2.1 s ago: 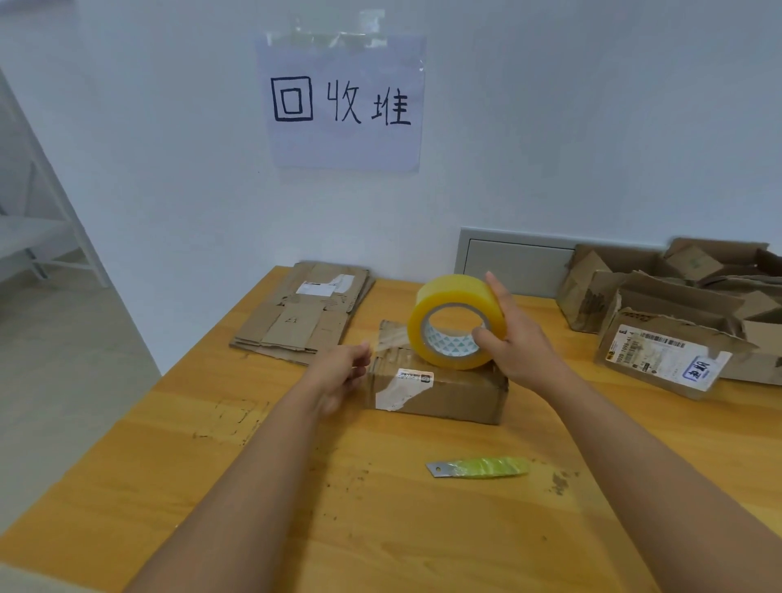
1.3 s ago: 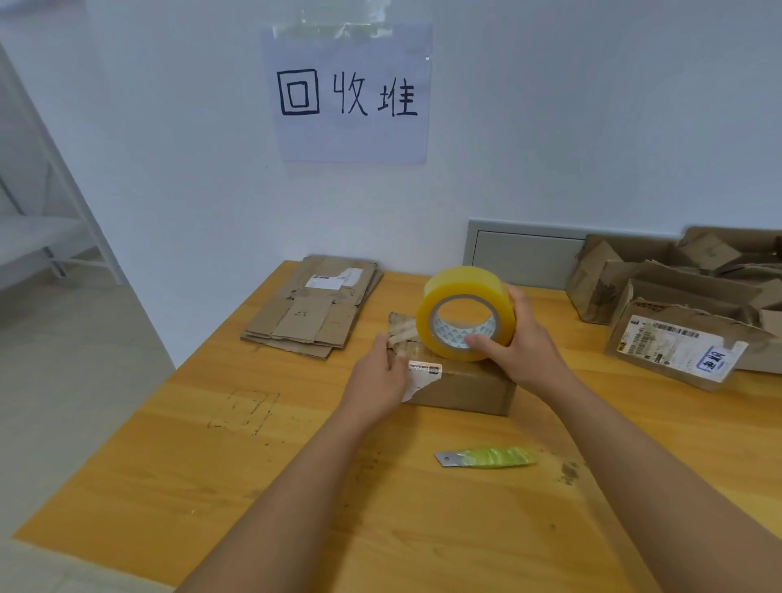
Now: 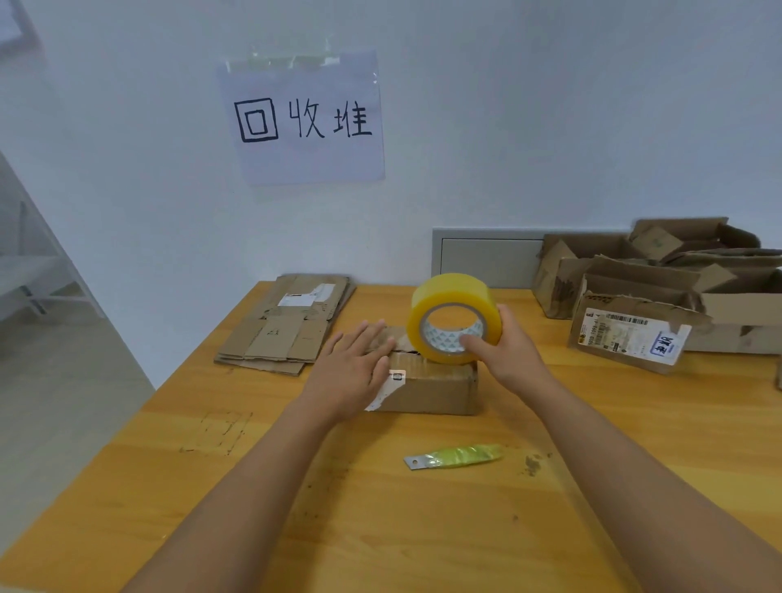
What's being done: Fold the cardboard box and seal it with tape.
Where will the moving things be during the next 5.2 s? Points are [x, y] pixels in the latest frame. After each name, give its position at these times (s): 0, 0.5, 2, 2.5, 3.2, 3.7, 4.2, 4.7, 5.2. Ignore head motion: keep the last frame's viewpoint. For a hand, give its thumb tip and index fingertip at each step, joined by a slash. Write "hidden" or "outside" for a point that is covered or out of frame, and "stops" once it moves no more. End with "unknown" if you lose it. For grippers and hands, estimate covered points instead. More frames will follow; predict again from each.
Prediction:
small closed cardboard box: [422, 373] [416, 373] [408, 369] [409, 369] [405, 366] stops
yellowish packing tape roll: [453, 319] [452, 320] [463, 319] [512, 332] [513, 346] [566, 369] [570, 371] [650, 384] [633, 379]
left hand: [388, 355]/[394, 331] [428, 379]/[400, 332] [454, 385]/[427, 340] [457, 384]/[438, 334] [485, 377]/[463, 333] [474, 374]/[463, 333] [473, 363]/[468, 328] [473, 367]/[480, 336] [473, 370]/[477, 340]
right hand: [460, 335]/[474, 316] [460, 337]/[475, 315] [472, 332]/[487, 326] [530, 339]/[538, 333] [527, 356]/[533, 344] [587, 377]/[600, 325] [595, 383]/[609, 339] [681, 391]/[741, 352] [466, 449]/[459, 432]

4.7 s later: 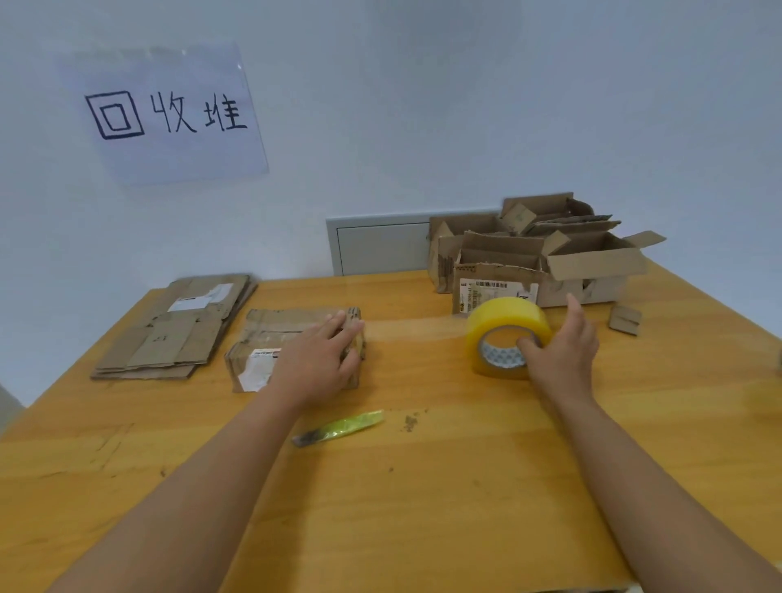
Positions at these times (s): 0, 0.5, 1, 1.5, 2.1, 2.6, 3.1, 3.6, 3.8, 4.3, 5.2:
yellowish packing tape roll: [508, 337] [495, 335] [495, 335] [495, 335] [461, 328] [445, 330] stops
yellow-green utility knife: [338, 428] [333, 431] [433, 363] [430, 282] [410, 305] [380, 308] [390, 333] [384, 343] [380, 344] [386, 344] [388, 435]
left hand: [355, 343]/[361, 314] [355, 346]/[361, 319] [354, 344]/[361, 316] [356, 345]/[361, 317] [357, 350]/[360, 315] [357, 350]/[360, 312] [357, 352]/[349, 311] [358, 354]/[357, 321] [358, 355]/[357, 323] [359, 364]/[357, 322] [354, 364]/[355, 322]
right hand: [526, 338]/[566, 300] [348, 418]/[346, 405] [435, 365]/[417, 356] [430, 306]/[424, 279] [418, 315]/[402, 299] [390, 325]/[372, 306] [373, 336]/[381, 326] [377, 343]/[377, 326] [373, 343]/[372, 326] [386, 329]/[373, 338] [366, 364]/[370, 335]

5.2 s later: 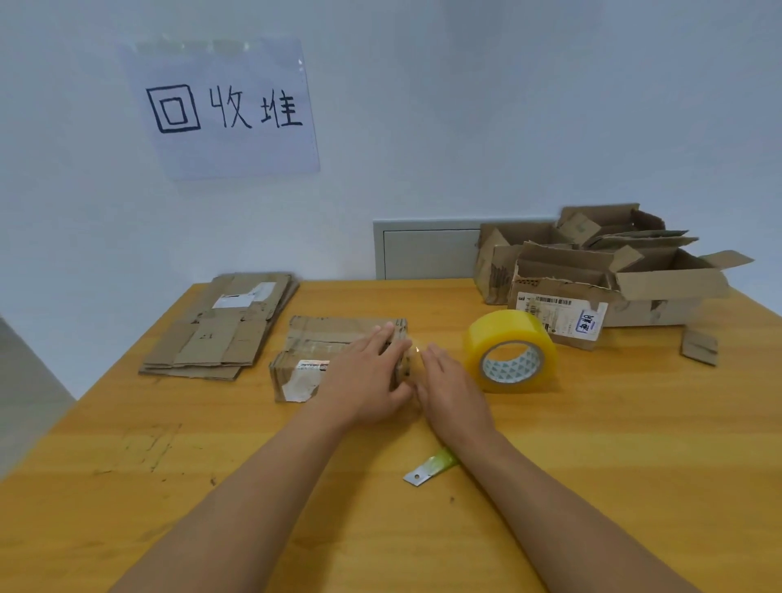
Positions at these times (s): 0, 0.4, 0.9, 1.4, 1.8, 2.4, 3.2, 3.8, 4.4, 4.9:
small closed cardboard box: [341, 357] [329, 354] [335, 345] [341, 344] [342, 342] [344, 342] [346, 333] [336, 333] stops
yellowish packing tape roll: [508, 351] [508, 351] [508, 351] [508, 351] [508, 351] [508, 351] [508, 351] [516, 352] [521, 367] [490, 357]
left hand: [409, 379]/[410, 334] [391, 387]/[398, 342] [336, 401]/[364, 362] [345, 368]/[348, 353] [356, 369]/[343, 365] [350, 369]/[347, 363] [336, 356]/[339, 333] [414, 361]/[414, 363] [419, 357]/[403, 357] [436, 365]/[443, 351]
right hand: [419, 379]/[424, 347] [422, 372]/[414, 362] [379, 356]/[362, 343] [365, 366]/[363, 352] [363, 366]/[362, 354] [361, 366]/[363, 356] [442, 322]/[441, 297] [481, 328]/[493, 318] [486, 339]/[513, 340] [473, 352]/[504, 352]

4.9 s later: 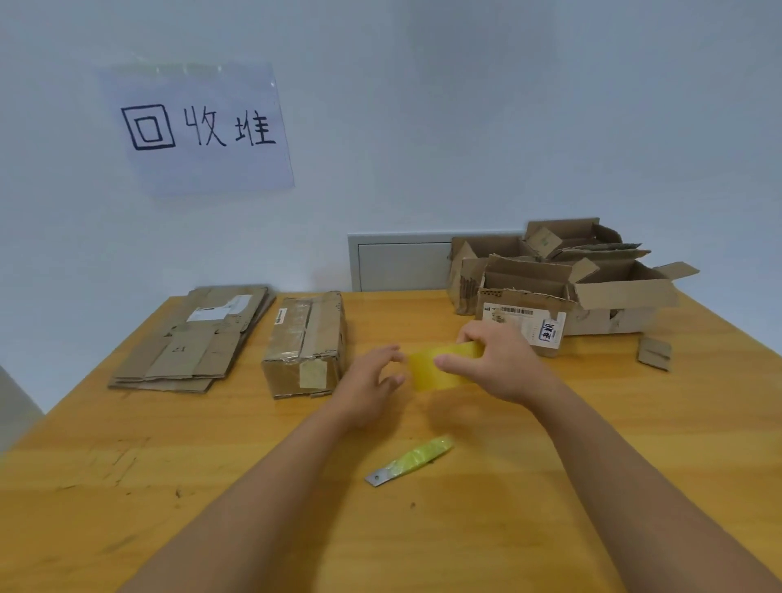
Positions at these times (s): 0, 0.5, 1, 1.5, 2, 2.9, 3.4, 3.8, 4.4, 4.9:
yellowish packing tape roll: [446, 366] [464, 360] [417, 383] [418, 382] [387, 382] [388, 376] [390, 366] [384, 362] stops
left hand: [403, 374]/[410, 361] [383, 370]/[386, 371] [296, 433]/[306, 425] [295, 445]/[300, 435] [267, 403]/[277, 396] [286, 379]/[269, 373] [264, 358]/[244, 343] [255, 354]/[239, 349] [259, 358]/[243, 346] [264, 361]/[254, 360]
right hand: [431, 361]/[461, 361] [464, 352]/[482, 355] [395, 351]/[427, 368] [372, 363]/[399, 349] [367, 374]/[380, 366] [371, 332]/[381, 346] [340, 349]/[363, 327] [352, 362]/[337, 330] [351, 362]/[337, 337] [349, 365]/[336, 342]

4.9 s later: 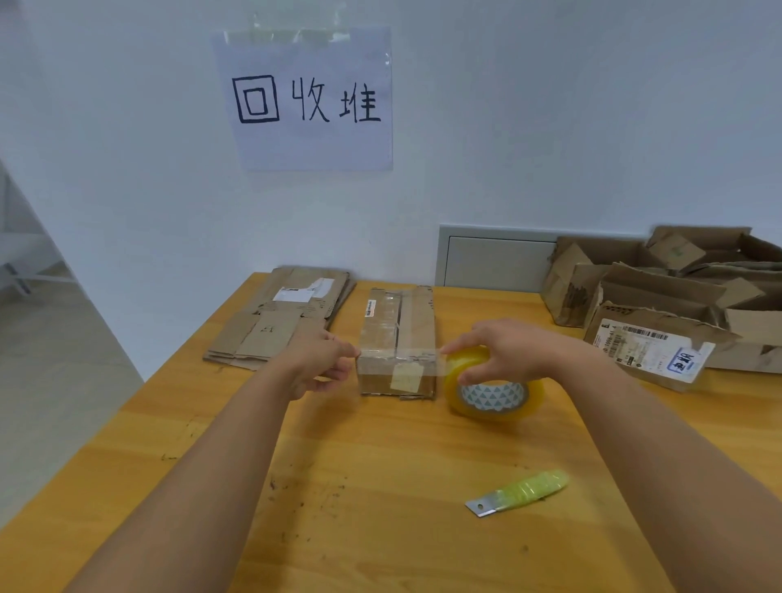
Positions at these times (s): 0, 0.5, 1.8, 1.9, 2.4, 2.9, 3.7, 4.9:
yellowish packing tape roll: [494, 381] [491, 382] [519, 376] [546, 376] [581, 379] [611, 382] [528, 365] [528, 365]
yellow-green utility knife: [517, 493] [517, 493] [517, 493] [517, 493] [517, 493] [517, 493] [504, 447] [483, 343]
left hand: [357, 356]/[347, 353] [384, 359]/[391, 339] [432, 396]/[436, 346] [430, 395]/[434, 345] [430, 391]/[433, 344] [429, 372]/[424, 352] [425, 378]/[420, 351] [414, 374]/[417, 344]
right hand: [453, 375]/[436, 345] [451, 374]/[434, 349] [538, 390]/[560, 345] [569, 381]/[590, 342] [612, 388]/[636, 348] [646, 393]/[666, 359] [499, 445]/[510, 445] [480, 351]/[479, 322]

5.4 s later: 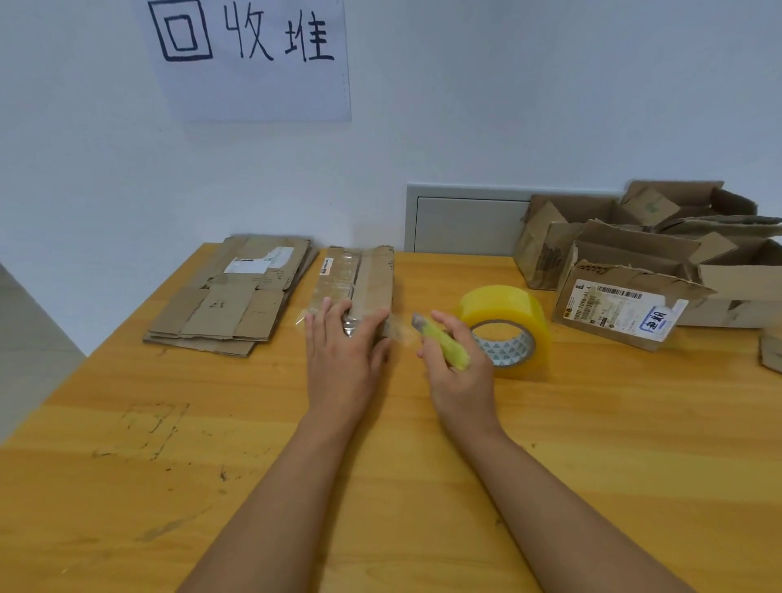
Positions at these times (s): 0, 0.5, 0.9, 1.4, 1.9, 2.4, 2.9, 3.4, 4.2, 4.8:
small closed cardboard box: [352, 298] [352, 299] [352, 298] [347, 304] [305, 329] [310, 352] [313, 353] [261, 417] [252, 447] [254, 444]
yellow-green utility knife: [441, 341] [426, 342] [422, 358] [445, 426] [422, 466] [457, 467] stops
left hand: [386, 338]/[382, 310] [381, 337]/[381, 312] [371, 340]/[382, 311] [356, 343]/[380, 316] [308, 378]/[343, 343] [327, 411]/[282, 351] [295, 415]/[253, 360] [211, 499]/[160, 446] [245, 500]/[224, 496] [265, 499]/[219, 492]
right hand: [428, 336]/[422, 311] [407, 346]/[417, 320] [411, 361]/[408, 345] [448, 420]/[450, 414] [418, 433]/[413, 422] [350, 418]/[358, 355] [361, 418]/[351, 364] [360, 447]/[324, 431] [289, 469]/[315, 458] [285, 496]/[318, 457]

